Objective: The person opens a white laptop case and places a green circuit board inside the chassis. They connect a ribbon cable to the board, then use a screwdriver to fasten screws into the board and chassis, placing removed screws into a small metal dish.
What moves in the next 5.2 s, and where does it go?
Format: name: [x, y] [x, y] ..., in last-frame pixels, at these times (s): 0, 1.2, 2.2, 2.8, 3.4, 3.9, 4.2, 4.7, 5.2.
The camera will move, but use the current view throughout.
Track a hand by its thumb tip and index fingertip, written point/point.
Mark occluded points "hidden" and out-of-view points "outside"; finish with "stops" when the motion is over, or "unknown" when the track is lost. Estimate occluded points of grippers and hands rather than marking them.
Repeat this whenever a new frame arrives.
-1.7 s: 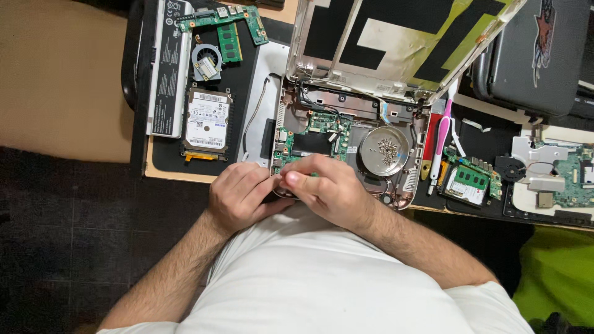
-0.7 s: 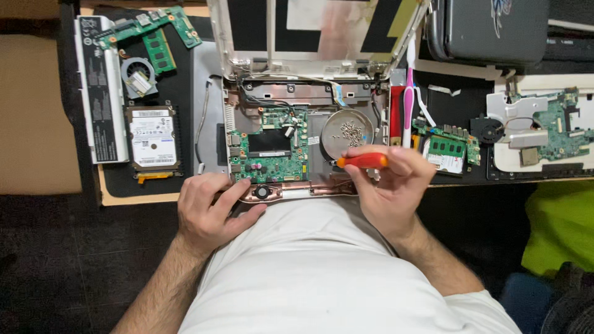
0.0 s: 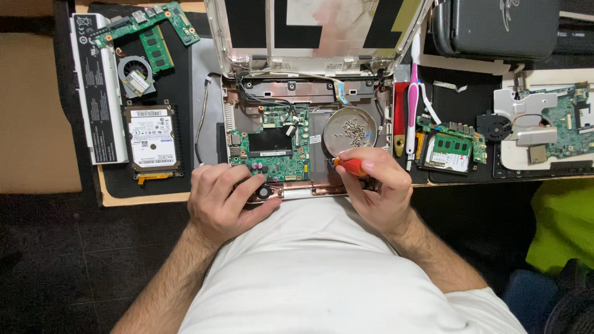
red and orange screwdriver: [351, 165] [339, 155] [328, 150] [327, 148] [324, 158] [307, 181] stops
left hand: [280, 195]/[263, 178] [297, 199]/[289, 185] [299, 199]/[290, 184] [300, 200]/[290, 183] [300, 201]/[294, 184] stops
right hand: [338, 166]/[365, 161] [328, 164]/[345, 133] [315, 160]/[336, 124] [315, 160]/[335, 125] [312, 167]/[330, 136] [304, 181]/[308, 175] [298, 181]/[307, 178] [302, 184]/[311, 176] [307, 181]/[316, 178]

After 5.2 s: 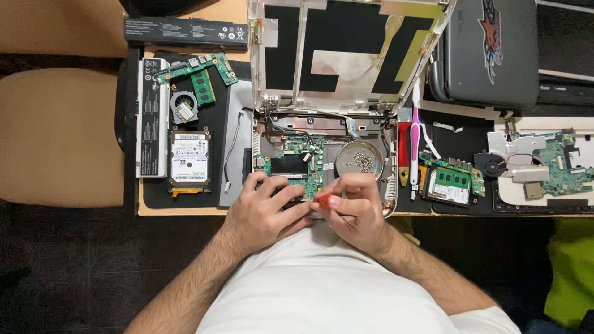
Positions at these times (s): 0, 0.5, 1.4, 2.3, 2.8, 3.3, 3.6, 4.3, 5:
red and orange screwdriver: [324, 199] [327, 202] [321, 203] [323, 203] hidden hidden hidden hidden [349, 210]
right hand: [321, 201]/[329, 196] [317, 208]/[330, 200] [316, 207]/[316, 203] [320, 204]/[322, 199] [316, 208]/[328, 211] [316, 209]/[326, 208] [327, 202]/[328, 210] [331, 203]/[328, 204] [342, 214]/[340, 209]

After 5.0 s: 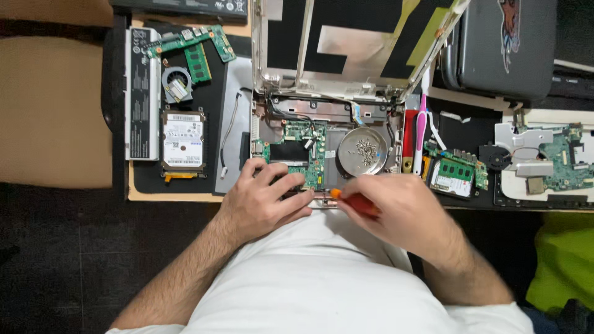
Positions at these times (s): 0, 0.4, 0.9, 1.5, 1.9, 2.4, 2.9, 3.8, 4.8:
red and orange screwdriver: [353, 199] [387, 204] [385, 193] [374, 199] [382, 195] [331, 140] [321, 132] stops
left hand: [316, 208]/[309, 195] [317, 207]/[313, 192] [317, 206]/[313, 192] [315, 209]/[308, 195] [297, 206]/[286, 198] [296, 184]/[284, 174] [290, 152]/[277, 140] [300, 155]/[282, 129] [300, 155]/[280, 126]
right hand: [345, 203]/[344, 198] [380, 203]/[378, 198] [368, 184]/[381, 186] [356, 189]/[366, 189] [362, 187]/[373, 187] [317, 139]/[328, 136] [312, 133]/[322, 129] [311, 132]/[322, 131] [316, 128]/[327, 122]

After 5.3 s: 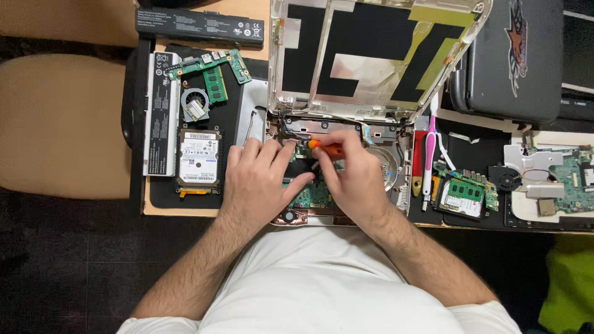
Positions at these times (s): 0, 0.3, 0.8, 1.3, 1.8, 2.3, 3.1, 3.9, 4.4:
right hand: [319, 149]/[325, 142] [315, 142]/[313, 137] [320, 145]/[318, 140] [321, 146]/[318, 141] [324, 146]/[319, 142] [319, 146]/[314, 141] [316, 131]/[309, 132] [298, 134]/[282, 128] [302, 135]/[298, 125]

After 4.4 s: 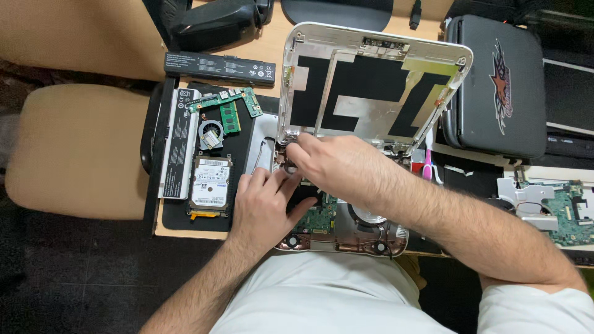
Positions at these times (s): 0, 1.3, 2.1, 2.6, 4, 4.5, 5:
right hand: [309, 164]/[305, 155] [308, 162]/[303, 154] [316, 162]/[307, 158] [303, 167]/[310, 152] [310, 160]/[310, 157] [309, 161]/[313, 159] [311, 158]/[319, 154]

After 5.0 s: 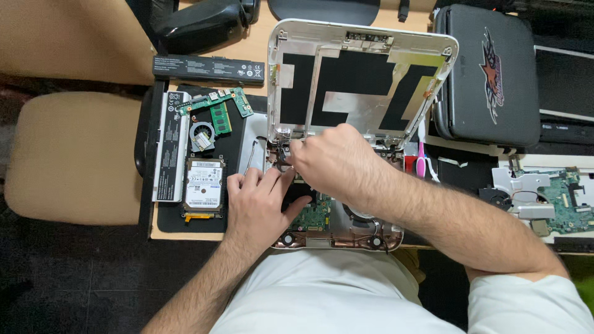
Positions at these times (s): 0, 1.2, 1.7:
right hand: [302, 155]/[310, 152] [301, 158]/[307, 157] [302, 160]/[300, 160]

